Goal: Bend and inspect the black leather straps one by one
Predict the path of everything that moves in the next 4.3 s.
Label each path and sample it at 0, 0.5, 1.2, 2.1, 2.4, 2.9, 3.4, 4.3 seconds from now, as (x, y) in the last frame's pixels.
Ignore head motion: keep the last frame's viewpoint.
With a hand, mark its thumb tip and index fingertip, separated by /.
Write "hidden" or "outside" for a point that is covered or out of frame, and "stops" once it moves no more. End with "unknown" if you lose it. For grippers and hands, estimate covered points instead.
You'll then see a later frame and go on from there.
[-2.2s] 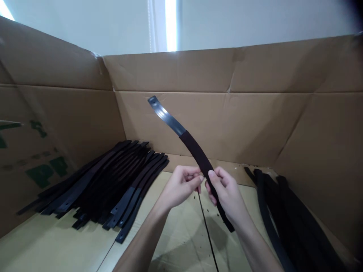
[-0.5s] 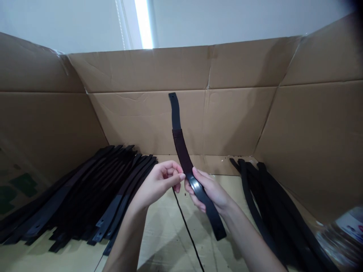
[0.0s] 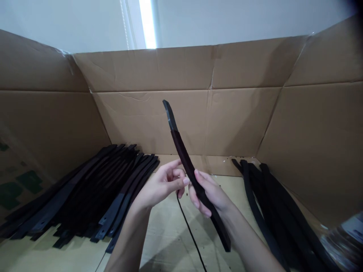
curved black strap with cord-wrapped middle: (189, 168) (177, 156) (179, 154) (184, 154) (172, 158) (178, 155) (182, 156) (184, 158)
thin dark cord: (190, 230) (181, 230) (181, 231) (182, 231) (180, 233) (176, 233) (178, 233) (181, 231)
left hand: (192, 180)/(193, 166) (192, 172)/(188, 166) (191, 178)/(193, 166) (185, 176)/(192, 166) (180, 178)/(188, 169) (181, 179)/(189, 170) (182, 175)/(187, 163) (185, 174)/(188, 162)
right hand: (194, 169)/(185, 182) (192, 166)/(185, 181) (194, 166)/(188, 179) (196, 168)/(186, 177) (192, 181)/(184, 180) (191, 178)/(184, 182) (190, 169)/(184, 178) (192, 168)/(186, 182)

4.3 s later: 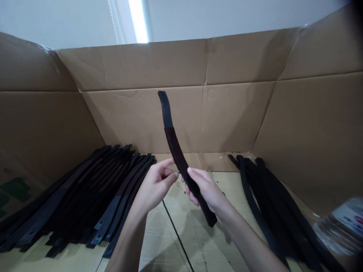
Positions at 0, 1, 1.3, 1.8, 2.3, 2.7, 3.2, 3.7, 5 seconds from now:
curved black strap with cord-wrapped middle: (179, 156) (175, 156) (159, 146) (161, 143) (173, 145) (176, 147) (178, 149) (177, 148) (155, 144)
thin dark cord: (176, 232) (175, 220) (173, 222) (175, 224) (177, 225) (177, 226) (178, 228) (175, 228) (179, 225)
left hand: (179, 173)/(183, 161) (185, 172)/(182, 172) (178, 169)/(174, 167) (176, 172)/(178, 162) (183, 173)/(182, 167) (182, 170)/(180, 164) (177, 171)/(179, 165) (178, 175)/(181, 167) (180, 169)/(177, 170)
right hand: (187, 167)/(182, 181) (186, 167)/(180, 187) (189, 166)/(189, 177) (192, 164)/(193, 178) (185, 175)/(183, 189) (191, 164)/(187, 181) (190, 164)/(189, 181) (187, 169)/(190, 181) (188, 165)/(187, 182)

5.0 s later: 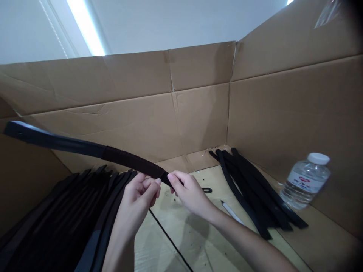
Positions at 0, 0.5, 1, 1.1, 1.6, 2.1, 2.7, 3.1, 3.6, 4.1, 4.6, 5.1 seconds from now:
curved black strap with cord-wrapped middle: (130, 161) (132, 161) (143, 160) (143, 159) (146, 160) (150, 158) (155, 162) (152, 166) (147, 155) stops
thin dark cord: (169, 239) (170, 242) (170, 243) (170, 242) (168, 242) (171, 241) (171, 240) (175, 238) (177, 239) (175, 238) stops
left hand: (162, 179)/(159, 182) (158, 184)/(160, 178) (164, 186)/(163, 192) (164, 186)/(164, 188) (162, 181)/(159, 181) (158, 183)/(163, 173) (165, 184)/(170, 175) (166, 181)/(166, 177) (163, 181)/(166, 173) (160, 181)/(163, 184) (166, 187)/(166, 184) (164, 180)/(160, 182)
right hand: (170, 173)/(172, 190) (169, 173)/(170, 192) (170, 173)/(170, 197) (169, 175)/(170, 199) (167, 178)/(163, 193) (168, 178)/(170, 191) (169, 180)/(170, 196) (170, 174)/(164, 202) (169, 176)/(168, 188) (170, 176)/(170, 190) (169, 183)/(165, 200) (168, 174)/(169, 189)

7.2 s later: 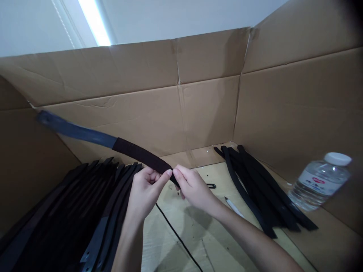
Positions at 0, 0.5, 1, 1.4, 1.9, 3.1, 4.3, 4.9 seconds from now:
curved black strap with cord-wrapped middle: (143, 156) (148, 151) (152, 148) (158, 152) (155, 151) (164, 162) hidden hidden
thin dark cord: (178, 236) (179, 233) (177, 233) (175, 236) (176, 234) (191, 242) hidden hidden
left hand: (170, 172)/(157, 183) (165, 176)/(170, 169) (170, 176)/(176, 170) (174, 179)/(171, 180) (172, 176)/(166, 184) (171, 179)/(169, 187) unknown
right hand: (175, 169)/(179, 183) (176, 167)/(179, 181) (175, 166)/(174, 182) (170, 181)/(172, 195) (174, 167)/(171, 185) (177, 180)/(188, 189) (237, 183)/(242, 183) (229, 181)/(231, 175)

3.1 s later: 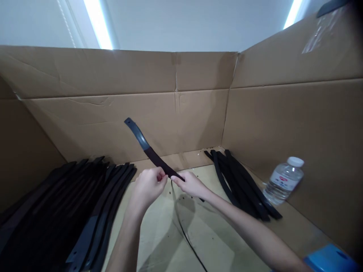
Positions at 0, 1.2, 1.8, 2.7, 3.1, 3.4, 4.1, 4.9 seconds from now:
curved black strap with cord-wrapped middle: (160, 162) hidden hidden (114, 190) (117, 190) (118, 189) (119, 189) (124, 187)
curved black strap: (224, 184) (226, 192) (225, 189) (182, 240) (178, 237) (174, 237) (171, 237) (171, 237)
thin dark cord: (183, 230) hidden hidden (169, 222) (168, 233) (166, 244) (164, 244) (162, 244)
small black thread snips: (198, 186) (198, 186) (198, 186) (198, 186) (198, 186) (198, 186) (191, 185) (190, 181)
right hand: (171, 178)/(180, 187) (222, 182)/(227, 182) (216, 181)/(218, 176) (175, 217)/(173, 215) (173, 216)/(174, 215) (171, 216)/(172, 214) (192, 189)/(192, 185) (189, 186)/(191, 186)

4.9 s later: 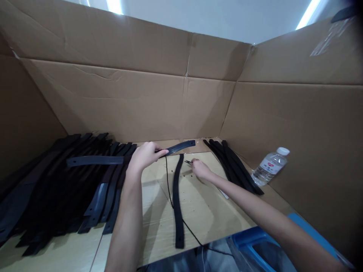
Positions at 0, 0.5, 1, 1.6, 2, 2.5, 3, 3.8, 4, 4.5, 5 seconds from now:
curved black strap with cord-wrapped middle: (138, 157) (145, 158) (146, 158) (146, 158) (146, 158) (145, 159) (144, 158) stops
small black thread snips: (190, 162) (185, 161) (179, 162) stops
left hand: (168, 151)/(161, 158) (175, 154)/(167, 160) (178, 155)/(168, 162) stops
right hand: (190, 166)/(191, 166) (183, 163)/(188, 167) (181, 163)/(188, 167) stops

